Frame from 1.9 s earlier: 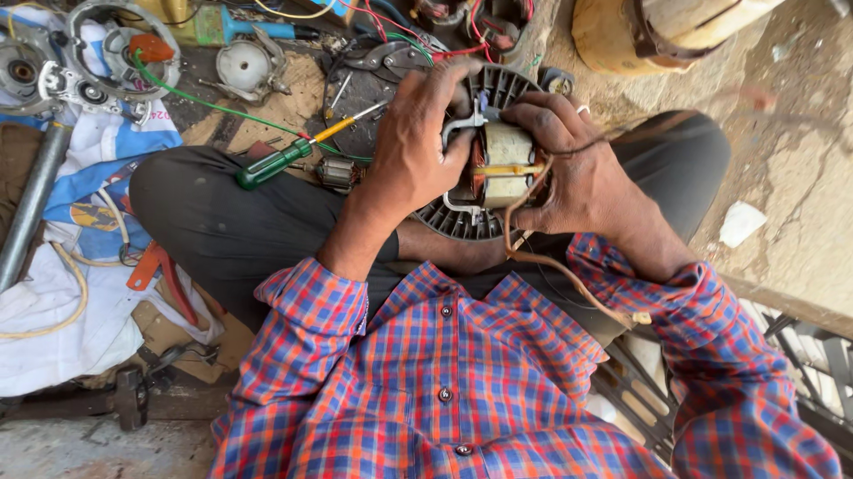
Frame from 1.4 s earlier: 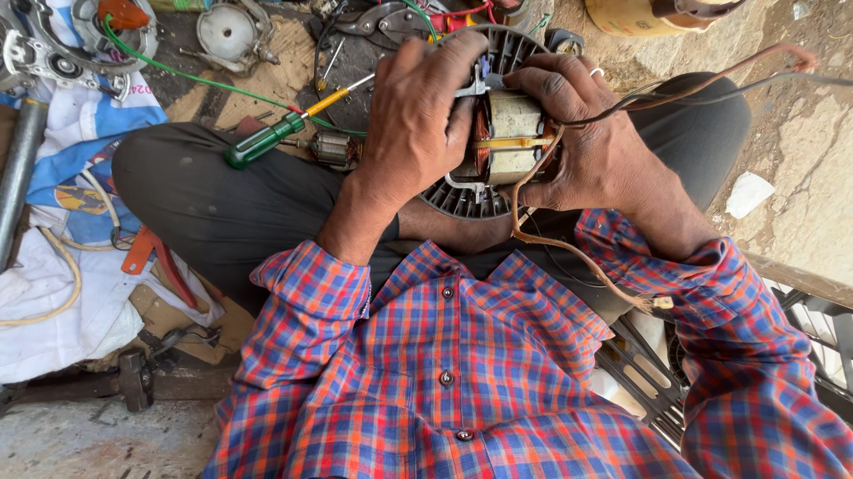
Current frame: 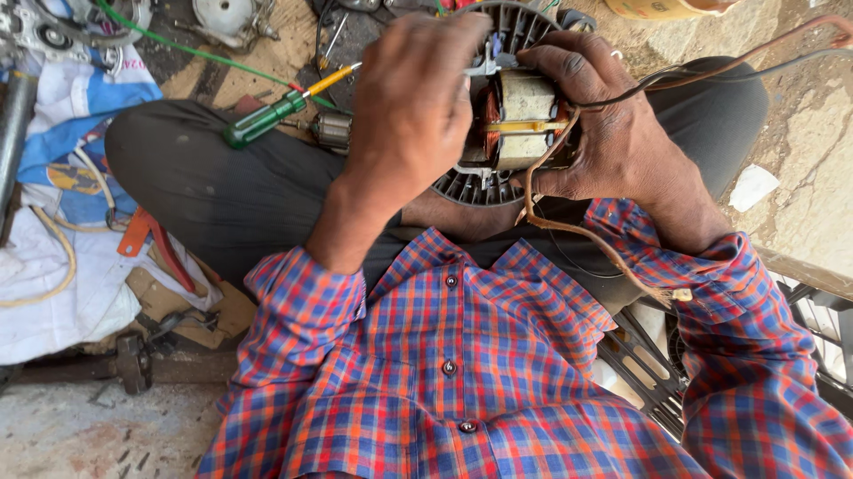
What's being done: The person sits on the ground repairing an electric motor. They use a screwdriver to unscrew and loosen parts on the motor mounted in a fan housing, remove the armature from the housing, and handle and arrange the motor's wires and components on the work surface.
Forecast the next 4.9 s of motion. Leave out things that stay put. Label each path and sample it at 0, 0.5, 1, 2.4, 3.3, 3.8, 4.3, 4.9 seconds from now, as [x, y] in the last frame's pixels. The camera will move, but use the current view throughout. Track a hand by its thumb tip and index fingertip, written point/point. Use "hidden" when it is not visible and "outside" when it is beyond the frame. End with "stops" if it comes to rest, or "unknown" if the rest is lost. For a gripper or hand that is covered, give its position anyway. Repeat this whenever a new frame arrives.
stator with yellow band and brown leads: [525, 122] [526, 121] [530, 124] [526, 112] [525, 104] [526, 119] [526, 115] [514, 143]
armature with silver end bracket: [477, 125] [475, 112] [477, 106] [466, 103] [465, 102] [464, 116] [400, 124] [363, 141]
left hand: [457, 76]/[467, 29] [475, 173]/[471, 163] [475, 160]/[477, 148] [465, 162]/[459, 135] [463, 191]/[463, 28] [472, 199]/[471, 51] [405, 197]/[369, 72] [383, 204]/[313, 99]
right hand: [522, 184]/[531, 52] [515, 174]/[544, 62] [514, 170]/[553, 66] [533, 187]/[577, 46] [515, 174]/[540, 24] [520, 182]/[531, 66] [518, 186]/[545, 60] [726, 96]/[633, 43]

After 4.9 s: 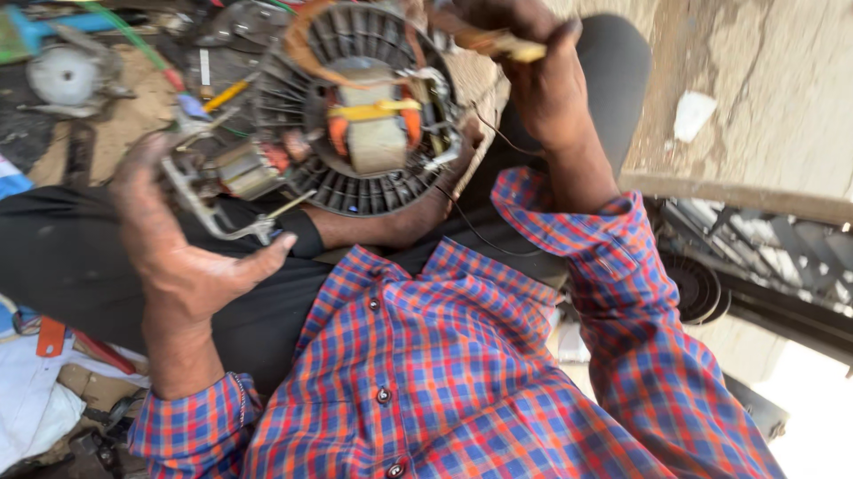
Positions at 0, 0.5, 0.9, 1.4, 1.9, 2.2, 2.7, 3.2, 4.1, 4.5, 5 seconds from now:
armature with silver end bracket: [237, 177] [217, 203] [253, 216] [281, 254] [334, 265] [330, 247] [285, 265] [260, 248] [210, 225] [169, 169] [176, 108]
left hand: [287, 233]/[159, 149] [277, 255]/[143, 187] [304, 264]/[176, 207] [324, 310]/[215, 251] [365, 345]/[267, 273] [309, 287]/[273, 201] [270, 283]/[270, 242] [251, 273]/[233, 234] [194, 242]/[181, 219] [147, 199]/[136, 169] [148, 122]/[152, 110]
right hand: [571, 41]/[480, 10] [492, 62]/[493, 62] unknown

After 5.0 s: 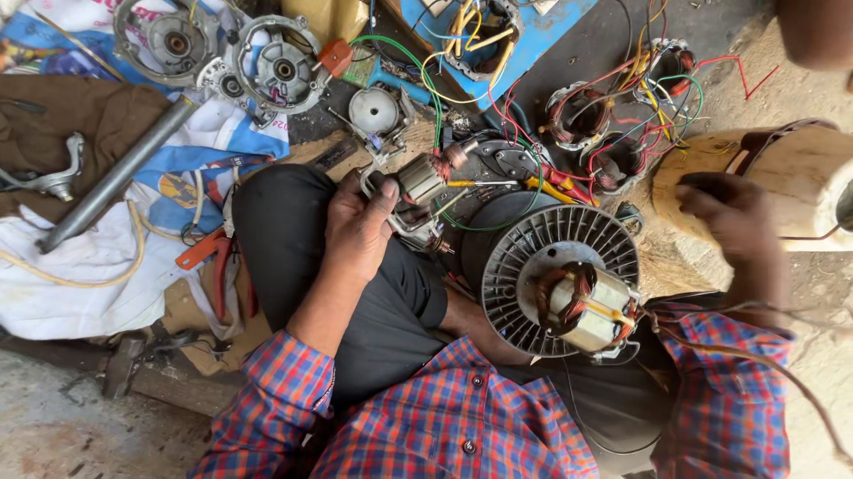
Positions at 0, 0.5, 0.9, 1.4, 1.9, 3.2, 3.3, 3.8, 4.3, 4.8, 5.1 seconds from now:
armature with silver end bracket: [412, 188] [415, 182] [409, 179] [385, 167] [367, 219] [364, 315] [364, 315] [383, 311] [396, 319] [388, 309] [392, 315]
stator with red, green and blue wires: [617, 164] [624, 161] [663, 160] outside outside [448, 288] [447, 286] [440, 300] [454, 304] [431, 306] [443, 297]
left hand: [390, 187]/[393, 175] [391, 180]/[395, 169] [387, 178]/[388, 159] [365, 177]/[366, 143] [340, 232]/[335, 204] [346, 321]/[340, 292] [347, 321]/[343, 293] [372, 316]/[368, 291] [398, 331]/[378, 304] [395, 315]/[377, 283] [410, 334]/[369, 253]
right hand: [670, 200]/[681, 178] [587, 192]/[657, 129] [663, 163]/[685, 131] outside outside [493, 285]/[457, 242] [493, 282]/[455, 242] [485, 296]/[454, 244] [504, 297]/[464, 257] [486, 299]/[452, 247] [492, 286]/[456, 235]

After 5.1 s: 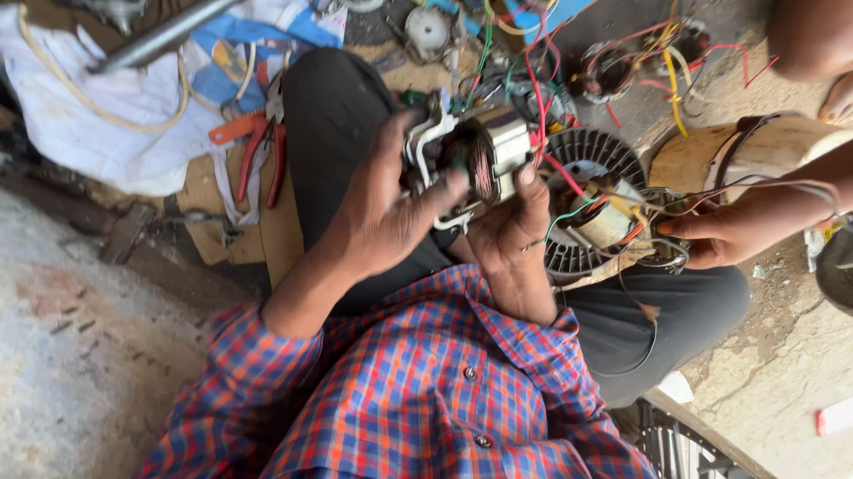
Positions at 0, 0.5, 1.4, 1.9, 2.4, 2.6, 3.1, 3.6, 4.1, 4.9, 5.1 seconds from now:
armature with silver end bracket: [444, 166] [460, 172] [461, 206] [450, 198] [425, 189] [422, 196] [440, 191] [427, 189] [411, 186] [415, 184] [400, 179]
stator with red, green and blue wires: [493, 154] [501, 163] [500, 192] [486, 187] [464, 182] [462, 187] [472, 182] [469, 181] [449, 186] [447, 182] [437, 181]
left hand: [459, 182]/[433, 107] [473, 218]/[442, 112] [477, 270]/[452, 155] [463, 284]/[453, 141] [454, 276]/[420, 120] [442, 284]/[414, 125] [461, 264]/[429, 148] [437, 248]/[415, 131] [417, 235]/[386, 137] [421, 247]/[417, 144] [432, 265]/[393, 121]
right hand: [526, 171]/[494, 137] [528, 188]/[493, 147] [532, 214]/[476, 172] [516, 211]/[462, 174] [485, 218]/[452, 177] [487, 213]/[449, 175] [503, 190]/[450, 164] [495, 204]/[456, 173] [462, 227]/[455, 167] [454, 211]/[437, 168] [449, 216]/[422, 174]

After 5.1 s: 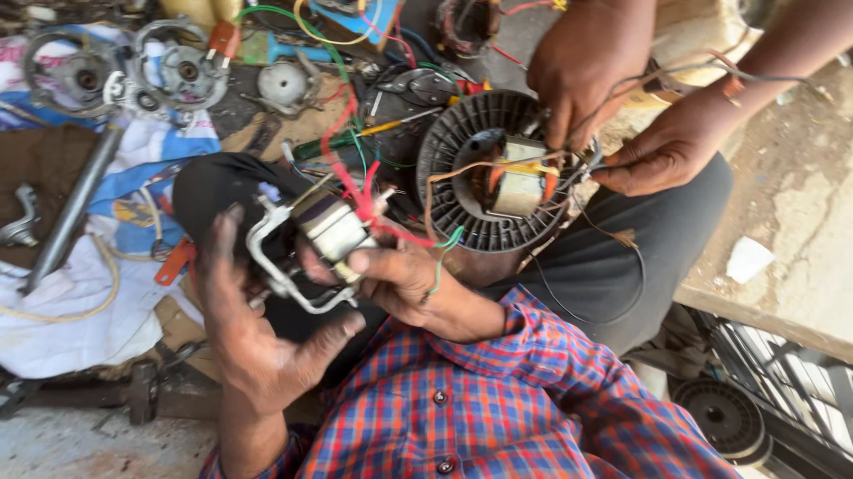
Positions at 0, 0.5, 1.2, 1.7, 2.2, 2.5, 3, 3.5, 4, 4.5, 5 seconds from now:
armature with silver end bracket: [297, 250] [303, 267] [254, 231] [237, 202] [219, 206] [210, 211] [199, 221] [181, 223] [199, 210] [209, 208] [195, 201]
stator with red, green and blue wires: [335, 232] [310, 261] [254, 229] [240, 202] [221, 208] [212, 212] [204, 225] [195, 229] [205, 214] [214, 213] [200, 207]
left hand: [352, 322]/[235, 220] [348, 297]/[274, 212] [288, 271]/[234, 201] [263, 247]/[223, 172] [240, 254]/[206, 206] [226, 258]/[201, 198] [177, 260]/[172, 194] [140, 250]/[170, 189] [189, 222]/[206, 183] [221, 258]/[213, 183] [218, 259]/[203, 179]
right hand: [354, 262]/[325, 227] [323, 299]/[325, 228] [376, 191]/[375, 226] [355, 165]/[353, 146] [381, 162]/[379, 141] [373, 126]/[370, 132] [329, 261]/[341, 191] [387, 339]/[354, 281] [395, 339]/[357, 276] [394, 331]/[375, 272] [386, 316]/[374, 276]

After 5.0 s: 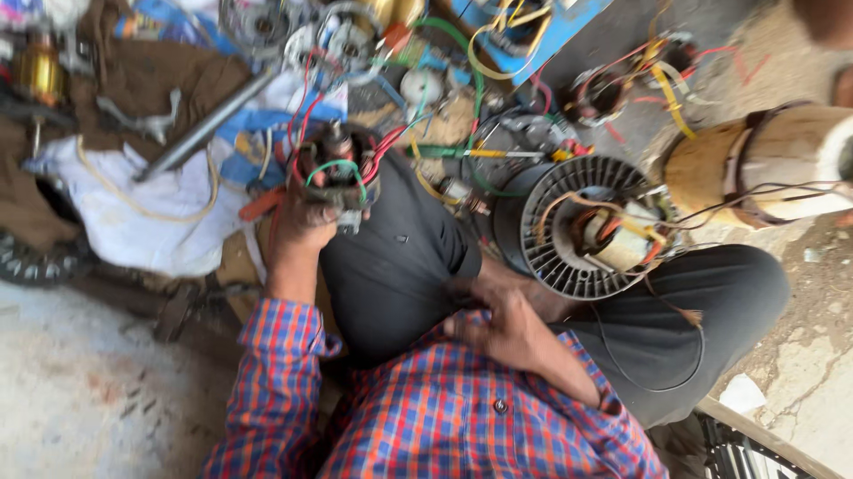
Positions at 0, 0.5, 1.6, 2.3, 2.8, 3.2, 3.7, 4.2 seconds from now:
armature with silver end bracket: [335, 162] [316, 159] [314, 173] [349, 181] [314, 188] [316, 176] [295, 165] [310, 164]
stator with red, green and blue wires: [336, 169] [321, 166] [321, 177] [348, 183] [320, 193] [323, 181] [306, 173] [317, 171]
small silver bearing bracket: [309, 56] [309, 56] [309, 56] [309, 56] [319, 74] [388, 72] [466, 77] [446, 67]
left hand: [336, 219]/[344, 146] [324, 213]/[339, 146] [313, 199]/[319, 131] [318, 208]/[322, 140] [301, 214]/[311, 144] [304, 207]/[315, 133] [313, 200]/[323, 118] [304, 219]/[310, 125]
right hand: [448, 326]/[445, 285] [419, 157]/[424, 133] [408, 165]/[418, 142] [310, 86]/[322, 64] [307, 86]/[325, 57] [406, 75]/[428, 51] [485, 72]/[497, 65] [462, 63]/[474, 48]

